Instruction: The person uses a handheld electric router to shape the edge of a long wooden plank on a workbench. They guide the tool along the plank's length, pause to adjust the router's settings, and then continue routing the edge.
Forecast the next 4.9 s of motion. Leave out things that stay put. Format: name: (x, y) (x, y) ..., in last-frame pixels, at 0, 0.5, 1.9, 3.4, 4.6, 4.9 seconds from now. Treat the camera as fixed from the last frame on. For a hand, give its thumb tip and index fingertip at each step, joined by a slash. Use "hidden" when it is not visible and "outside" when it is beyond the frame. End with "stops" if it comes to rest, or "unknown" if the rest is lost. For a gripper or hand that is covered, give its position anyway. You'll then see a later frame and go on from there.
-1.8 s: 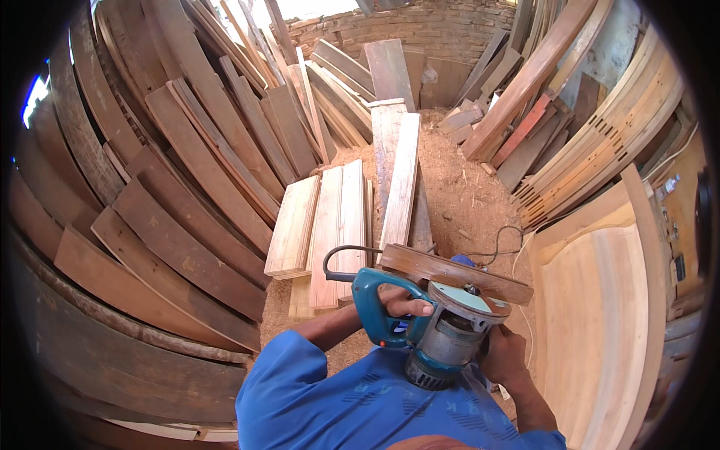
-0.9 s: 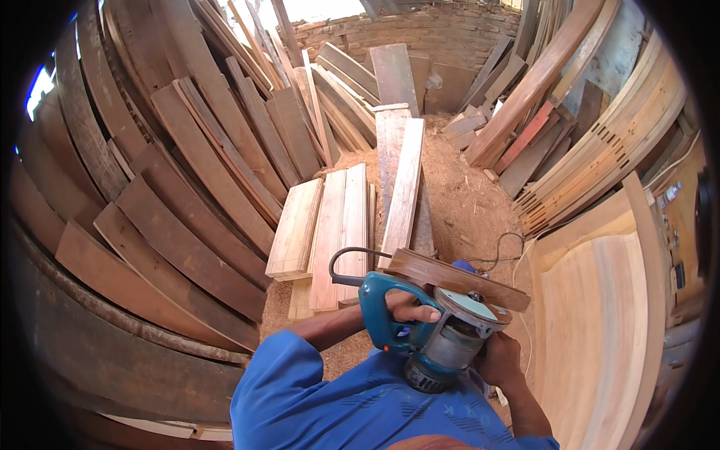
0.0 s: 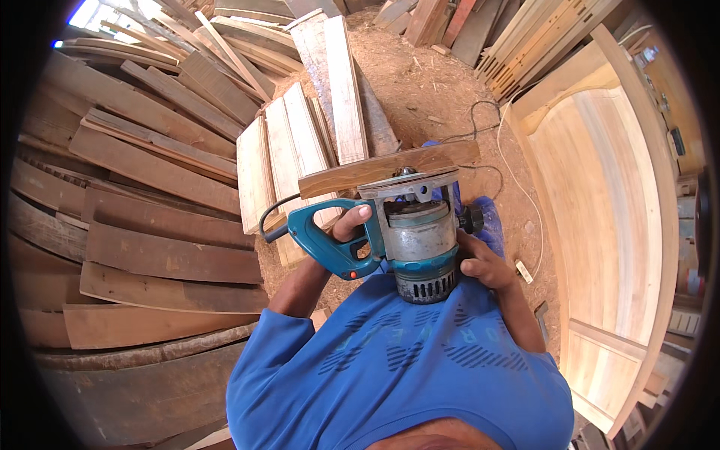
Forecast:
teal electric router with wooden fence: (411, 231) (418, 238) (420, 238) (419, 243) (437, 246) (434, 245)
left hand: (371, 207)/(402, 197) (380, 212)/(406, 192) (380, 216)/(404, 189) (381, 218)/(403, 184) (413, 226)/(421, 180) (406, 221)/(419, 177)
right hand: (463, 265)/(443, 229) (466, 264)/(435, 220) (477, 262)/(463, 218) (480, 258)/(477, 231) (467, 197)/(455, 171) (490, 192)/(488, 165)

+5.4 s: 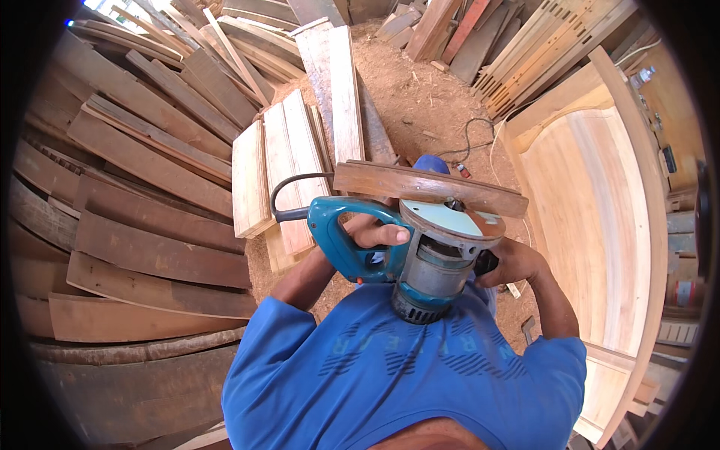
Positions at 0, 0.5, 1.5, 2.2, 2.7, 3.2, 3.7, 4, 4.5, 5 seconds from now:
teal electric router with wooden fence: (430, 256) (427, 262) (418, 249) (414, 250) (423, 249) (426, 251) stops
left hand: (406, 236)/(414, 186) (401, 246)/(413, 197) (390, 229)/(403, 200) (388, 230)/(403, 199) (401, 232)/(407, 187) (402, 232)/(413, 192) (409, 238)/(416, 182) (411, 236)/(414, 180) (422, 240)/(425, 181) (415, 235)/(421, 186)
right hand: (482, 285)/(463, 236) (479, 283)/(471, 253) (450, 296)/(441, 254) (448, 307)/(454, 267) (516, 154)/(510, 176) (469, 268)/(468, 239) (469, 277)/(475, 239) (474, 273)/(470, 249) (503, 205)/(500, 166) (457, 207)/(448, 182)

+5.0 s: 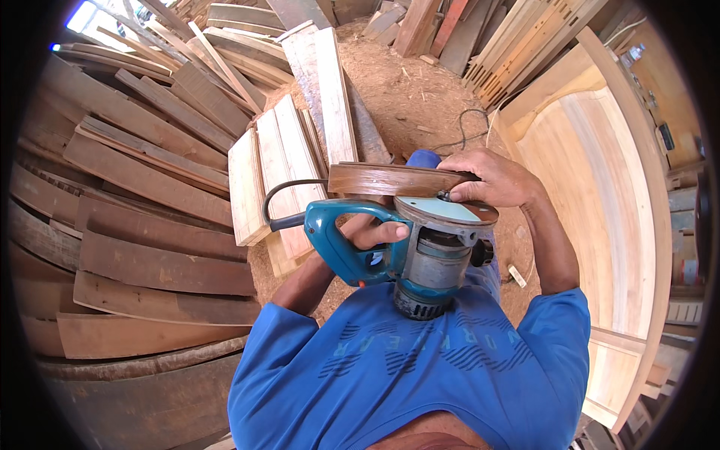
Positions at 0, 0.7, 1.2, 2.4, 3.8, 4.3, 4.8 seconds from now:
teal electric router with wooden fence: (426, 250) (417, 244) (425, 248) (430, 244) (468, 162) (503, 127) (505, 154)
left hand: (409, 232)/(415, 182) (388, 227)/(398, 190) (404, 234)/(410, 189) (416, 239)/(419, 188) (453, 174)/(449, 152) (485, 175)/(482, 174) (343, 173)/(305, 172)
right hand: (452, 201)/(441, 176) (483, 188)/(477, 162) (470, 255)/(469, 231) (481, 251)/(478, 238) (458, 195)/(449, 181) (511, 130)/(509, 132) (510, 154)/(510, 155)

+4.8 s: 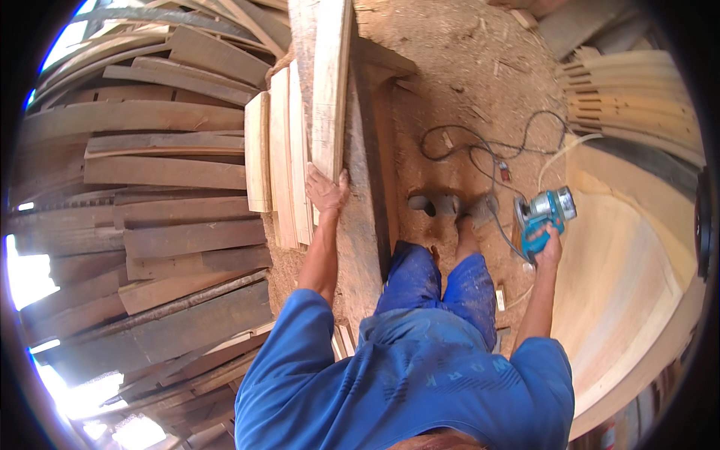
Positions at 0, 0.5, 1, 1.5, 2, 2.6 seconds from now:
teal electric router with wooden fence: (542, 216) (502, 202) (523, 217) (528, 228) (490, 153) (412, 138)
long pale wooden plank: (331, 84) (332, 88) (318, 105) (323, 87) (358, 84) (362, 77)
left hand: (344, 174)/(306, 165) (347, 172)/(309, 163) (322, 173)/(305, 165) (343, 180)/(317, 160) (386, 172)/(367, 135) (359, 131)/(347, 116)
right hand: (546, 222)/(548, 220) (509, 218)/(512, 212) (522, 232)/(526, 227) (530, 236)/(536, 228) (496, 197)/(505, 177) (427, 212)/(438, 184)

